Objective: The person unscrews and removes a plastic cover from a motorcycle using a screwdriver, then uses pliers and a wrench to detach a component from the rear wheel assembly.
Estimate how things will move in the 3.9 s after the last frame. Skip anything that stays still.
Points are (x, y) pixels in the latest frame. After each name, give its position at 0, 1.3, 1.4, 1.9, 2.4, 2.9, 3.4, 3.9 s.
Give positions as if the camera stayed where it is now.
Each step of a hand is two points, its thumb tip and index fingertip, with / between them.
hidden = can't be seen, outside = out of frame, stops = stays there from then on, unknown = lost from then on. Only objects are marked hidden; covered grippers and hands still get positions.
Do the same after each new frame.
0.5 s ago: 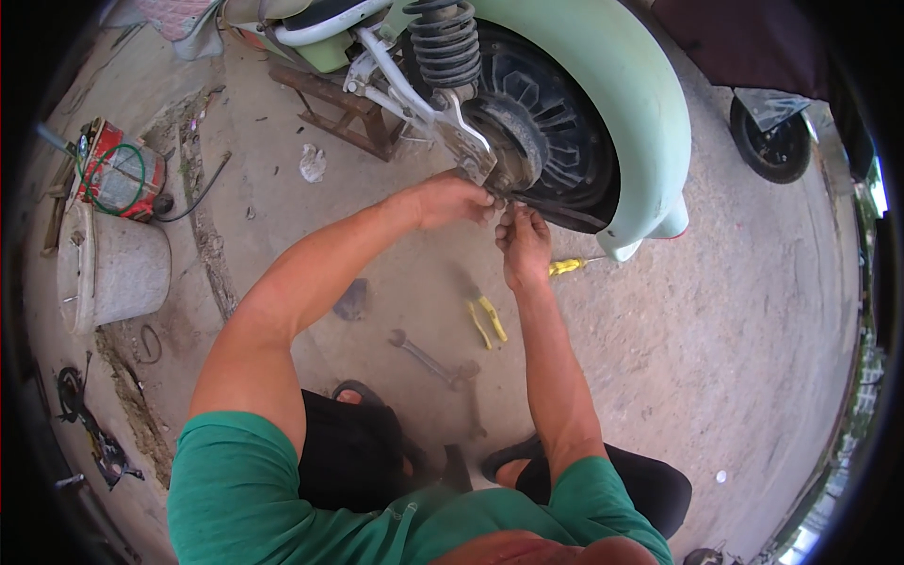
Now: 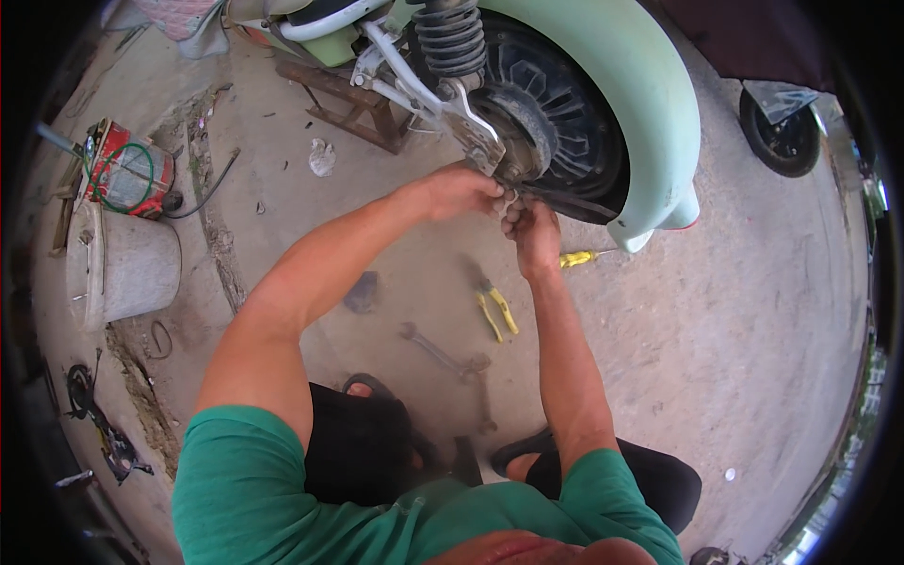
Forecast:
small metal bolt: (511, 198) hidden hidden (504, 229) (520, 224) (513, 194) stops
right hand: (531, 197)/(513, 202) (728, 370)/(719, 134) (718, 373)/(672, 166) (497, 233)/(495, 235) (505, 222)/(511, 212) (510, 198)/(515, 195) (529, 195)/(519, 200) (521, 197)/(511, 204)

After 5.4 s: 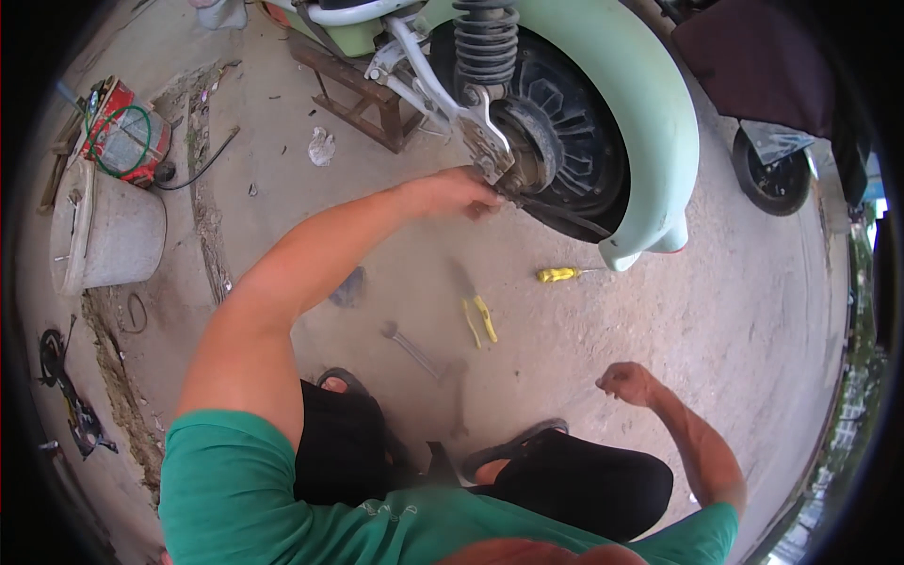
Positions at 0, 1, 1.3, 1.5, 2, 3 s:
right hand: (598, 385)/(604, 390) (612, 356)/(614, 357) (515, 224)/(508, 224) (529, 204)/(512, 204) (522, 203)/(505, 208) (526, 200)/(509, 202)

